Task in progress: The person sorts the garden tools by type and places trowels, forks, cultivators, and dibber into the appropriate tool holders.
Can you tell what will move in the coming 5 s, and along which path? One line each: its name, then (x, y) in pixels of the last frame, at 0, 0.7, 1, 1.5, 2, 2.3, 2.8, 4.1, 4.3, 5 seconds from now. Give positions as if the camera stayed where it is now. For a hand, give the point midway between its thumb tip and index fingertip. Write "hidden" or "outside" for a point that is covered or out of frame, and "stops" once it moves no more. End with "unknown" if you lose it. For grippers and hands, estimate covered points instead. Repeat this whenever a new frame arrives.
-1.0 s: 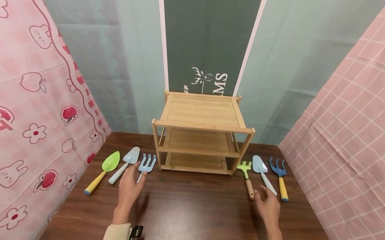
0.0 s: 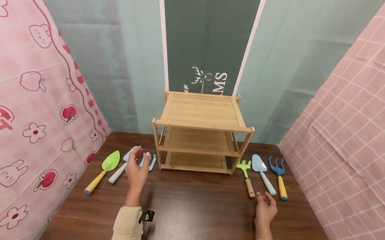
green hand rake with wooden handle: (247, 177) (247, 177) (247, 177) (247, 177) (247, 178) (247, 178) (249, 177) (261, 175) (264, 173) (268, 161)
left hand: (146, 151) (150, 138) (151, 133) (154, 125) (157, 122) (159, 121) stops
right hand: (269, 195) (263, 191) (261, 192) (258, 194) (256, 194) (257, 194) (261, 193) (274, 190) (277, 188) (284, 178)

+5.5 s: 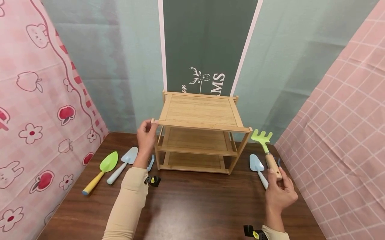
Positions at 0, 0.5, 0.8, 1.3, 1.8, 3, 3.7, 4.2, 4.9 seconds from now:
green hand rake with wooden handle: (268, 153) (267, 145) (267, 140) (259, 132) (248, 123) (232, 113) (228, 111) stops
right hand: (283, 171) (283, 162) (282, 157) (275, 148) (264, 137) (247, 122) (239, 119) (236, 122) (235, 124)

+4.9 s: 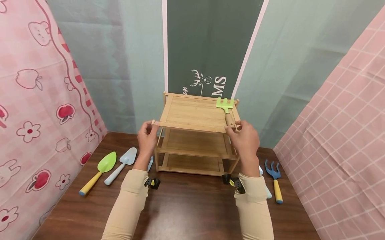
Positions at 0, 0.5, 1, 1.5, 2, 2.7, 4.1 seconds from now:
right hand: (236, 126) (235, 135) (242, 140) (250, 148) (255, 157) (262, 168) (269, 183)

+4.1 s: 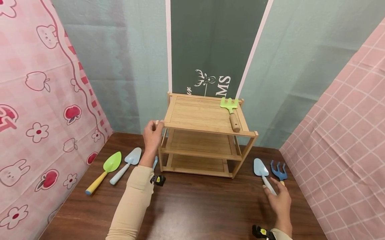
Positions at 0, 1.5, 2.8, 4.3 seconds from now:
right hand: (274, 185) (282, 193) (277, 194) (279, 194)

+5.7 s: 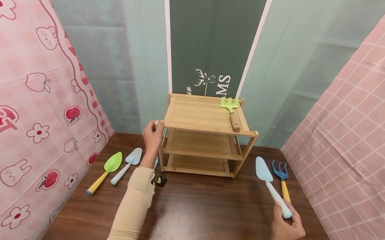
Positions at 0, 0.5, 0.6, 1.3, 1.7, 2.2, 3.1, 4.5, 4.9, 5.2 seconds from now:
light blue trowel: (268, 183) (261, 184) (259, 182) (249, 176) (242, 169) (238, 160) (233, 148) (229, 143) stops
right hand: (290, 204) (283, 205) (280, 204) (269, 197) (259, 189) (252, 178) (244, 160) (238, 151) stops

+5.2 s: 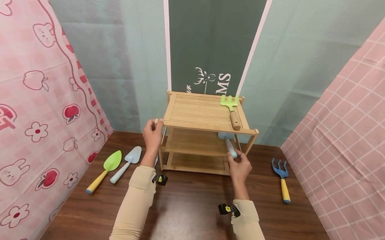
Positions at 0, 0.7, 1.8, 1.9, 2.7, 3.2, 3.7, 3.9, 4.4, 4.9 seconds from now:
right hand: (237, 152) (232, 153) (239, 170) (240, 171) (255, 182) (263, 187) (274, 190) (279, 191) (292, 191) (300, 194)

